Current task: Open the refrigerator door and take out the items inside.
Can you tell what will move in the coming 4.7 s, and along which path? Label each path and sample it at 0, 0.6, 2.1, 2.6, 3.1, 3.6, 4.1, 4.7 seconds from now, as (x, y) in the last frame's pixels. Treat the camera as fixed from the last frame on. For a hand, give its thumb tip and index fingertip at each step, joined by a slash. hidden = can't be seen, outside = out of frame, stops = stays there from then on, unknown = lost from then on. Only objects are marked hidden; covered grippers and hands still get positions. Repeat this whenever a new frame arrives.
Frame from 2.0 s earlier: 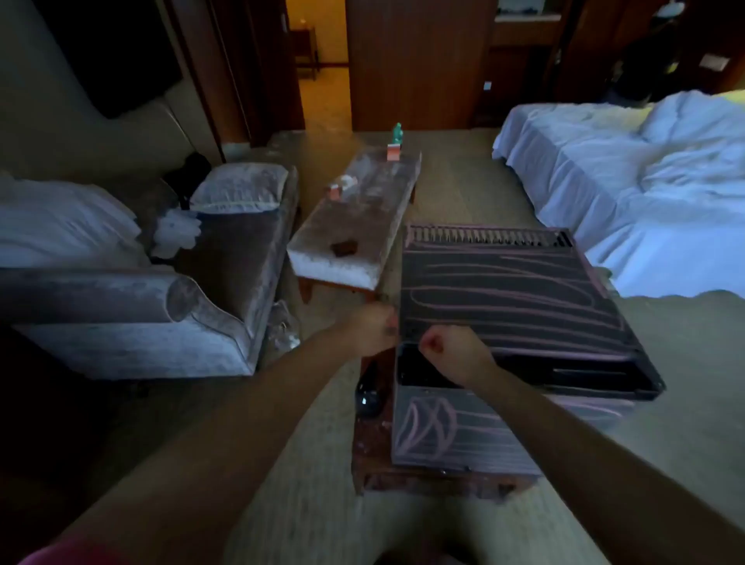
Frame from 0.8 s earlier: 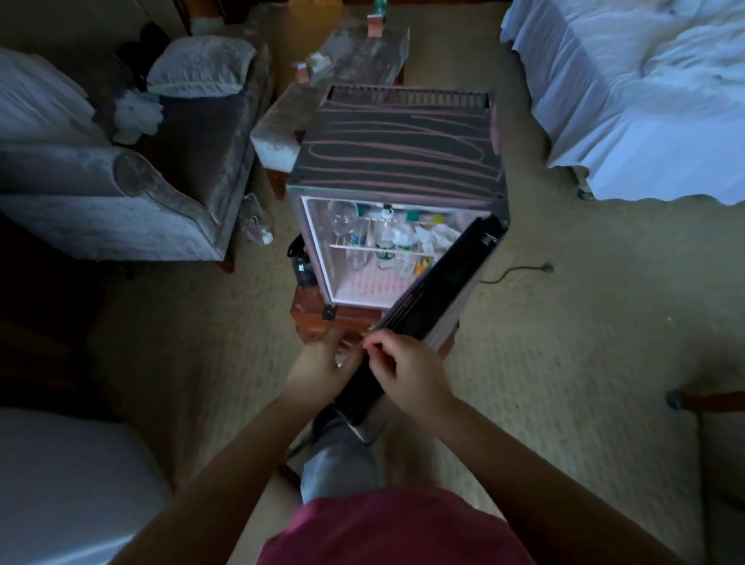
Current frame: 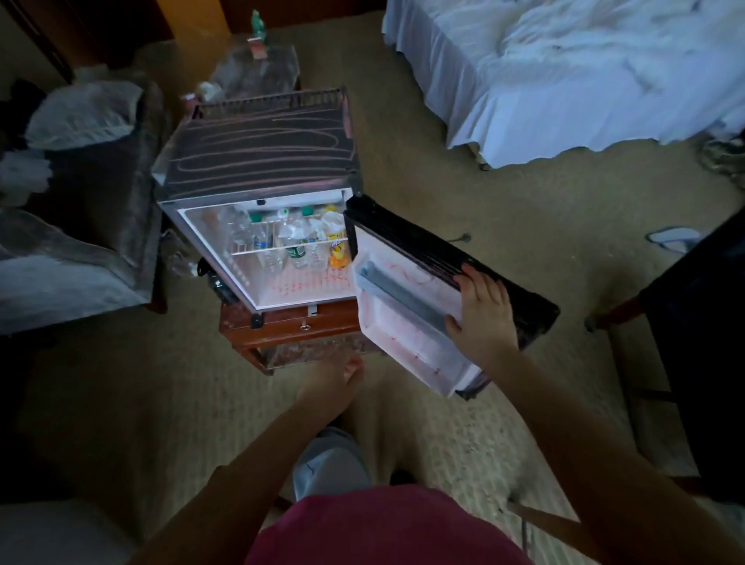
mini fridge door: (433, 301) (447, 290) (447, 290) (447, 290) (447, 290) (432, 310) (341, 333) (262, 239)
crumpled white tissue: (299, 230) (299, 230) (298, 252) (362, 309) (458, 255) (451, 273) (388, 283) (281, 258)
crumpled pinkish-white tissue: (333, 222) (333, 222) (319, 252) (371, 300) hidden hidden hidden hidden
left hand: (361, 366)/(360, 364) (292, 289)/(294, 286) (276, 247)/(285, 245) (360, 300)/(372, 274) (449, 282)/(456, 271) (437, 271)/(434, 261) (372, 281)/(370, 269) (264, 250)/(261, 244)
right hand: (449, 321)/(461, 281) (322, 285)/(322, 267) (321, 258)/(324, 249) (368, 300)/(371, 294) (464, 275)/(474, 261) (504, 295)/(511, 292) (368, 366)/(375, 378) (345, 299)/(352, 308)

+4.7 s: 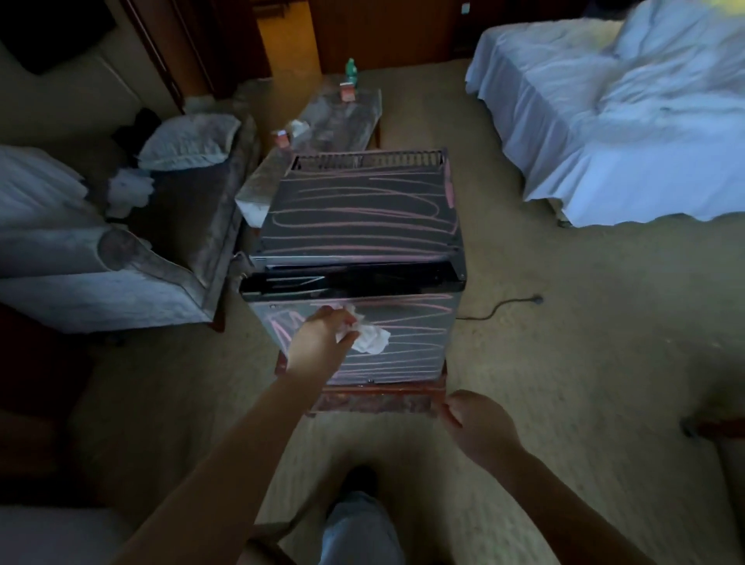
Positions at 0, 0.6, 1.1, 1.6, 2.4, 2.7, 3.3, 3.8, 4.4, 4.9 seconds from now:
crumpled white tissue: (368, 337) (501, 370) (640, 330) (715, 269) outside outside outside outside outside outside
crumpled pinkish-white tissue: hidden hidden (642, 342) (743, 271) outside outside outside outside outside outside
left hand: (355, 330)/(351, 321) (497, 337)/(501, 331) (662, 308)/(693, 289) outside outside outside outside outside outside outside
right hand: (436, 399)/(440, 409) (521, 339)/(523, 334) (664, 310)/(669, 310) outside outside outside outside outside outside outside

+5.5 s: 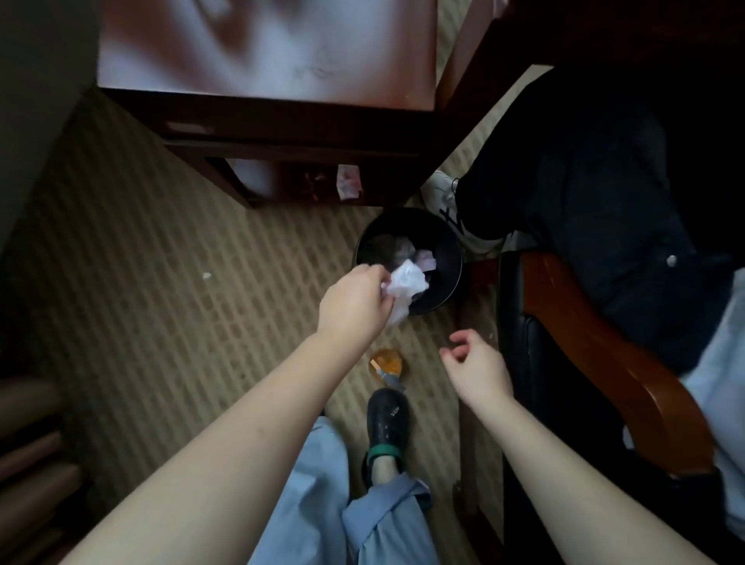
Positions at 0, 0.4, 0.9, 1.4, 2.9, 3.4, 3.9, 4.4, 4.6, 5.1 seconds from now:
crumpled pinkish-white tissue: (406, 324) (396, 288) (396, 288) hidden hidden hidden hidden hidden hidden hidden
left hand: (391, 287)/(387, 275) (341, 370)/(337, 359) (282, 521)/(292, 483) unknown
right hand: (443, 347)/(450, 337) (446, 350)/(448, 340) (430, 542)/(437, 517) outside unknown

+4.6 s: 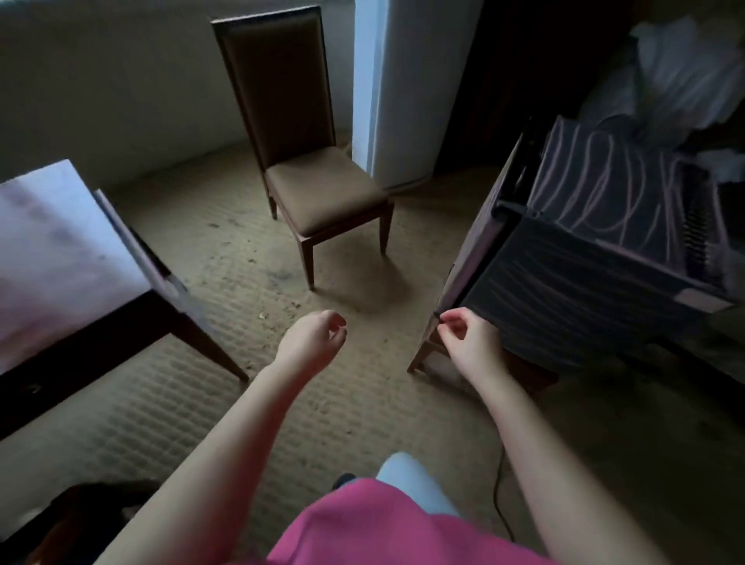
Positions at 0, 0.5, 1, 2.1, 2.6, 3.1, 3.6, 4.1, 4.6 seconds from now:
mini fridge door: (487, 221) (487, 221) (487, 221) (500, 238) (485, 215) (418, 229) (371, 247) (428, 262) (428, 262)
left hand: (343, 329)/(342, 325) (429, 144)/(431, 144) (478, 90)/(483, 92) (534, 116)/(536, 121) (523, 112)/(524, 118) (475, 113)/(476, 119) (477, 148)/(478, 157) (489, 184)/(493, 190) (447, 175)/(451, 179)
right hand: (441, 328)/(439, 321) (518, 141)/(518, 136) (536, 113)/(541, 113) (548, 125)/(547, 126) (518, 116)/(511, 115) (405, 118)/(407, 126) (439, 169)/(438, 176) (471, 193)/(482, 197) (430, 191)/(438, 197)

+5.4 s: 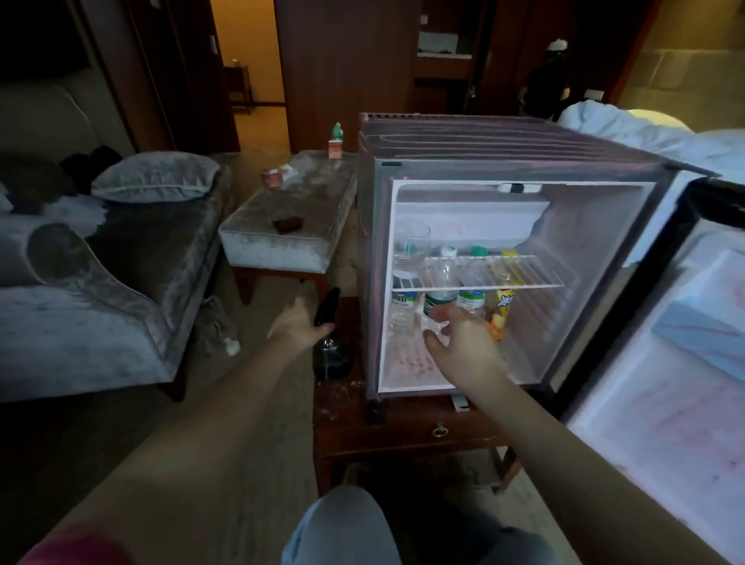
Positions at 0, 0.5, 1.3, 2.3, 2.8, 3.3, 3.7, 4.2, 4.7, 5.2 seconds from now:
black spray bottle: (331, 340) (323, 328) (344, 284) stops
clear drinking glass: (411, 249) (411, 249) (420, 254) (327, 387) (336, 346) (342, 319) stops
yellow-capped orange drink bottle: (502, 298) (502, 298) (502, 298) (502, 298) (502, 298) (497, 293) (499, 301) (447, 403) (320, 383) (326, 332)
left hand: (334, 324)/(305, 305) (326, 284)/(317, 290) (342, 260)/(326, 247) (336, 409)/(328, 369) unknown
right hand: (428, 330)/(431, 311) (423, 282)/(428, 267) (403, 264)/(435, 241) (327, 418)/(351, 367) (462, 342)/(473, 332) (487, 307)/(518, 311) (480, 312)/(500, 315) (433, 426)/(446, 408) (368, 410)/(372, 389) (454, 313)/(476, 298)

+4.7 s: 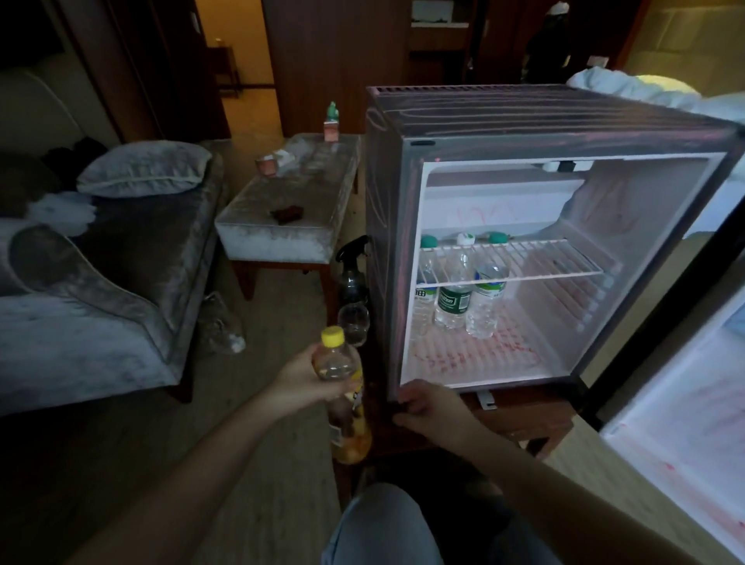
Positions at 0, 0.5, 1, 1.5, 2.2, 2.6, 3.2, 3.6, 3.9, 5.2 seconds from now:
yellow-capped orange drink bottle: (343, 396) (344, 333) (336, 338) (255, 344) (283, 319) (320, 286) (336, 280) stops
green-capped water bottle: (489, 285) (489, 285) (519, 332) (339, 367) (348, 340) (348, 340) (348, 340) (348, 340) (348, 340) (337, 326)
white-capped water bottle with dark green label: (456, 284) (456, 284) (456, 284) (456, 284) (456, 284) (456, 284) (456, 284) (456, 284) (457, 283) (360, 354)
left hand: (353, 389)/(343, 352) (361, 339)/(339, 312) (346, 345)/(330, 316) (273, 346)/(246, 314) (300, 320)/(280, 301) (332, 286)/(315, 267) (352, 289)/(333, 273) (331, 299)/(317, 278) (289, 314)/(275, 302) (347, 309)/(329, 293)
right hand: (396, 421)/(399, 397) (479, 306)/(501, 288) (499, 346)/(528, 338) (318, 390)/(346, 366) (340, 408)/(351, 392) (441, 401)/(443, 388) (451, 377)/(457, 365) (447, 335)/(470, 318) (442, 299)/(456, 293) (344, 369)/(371, 357)

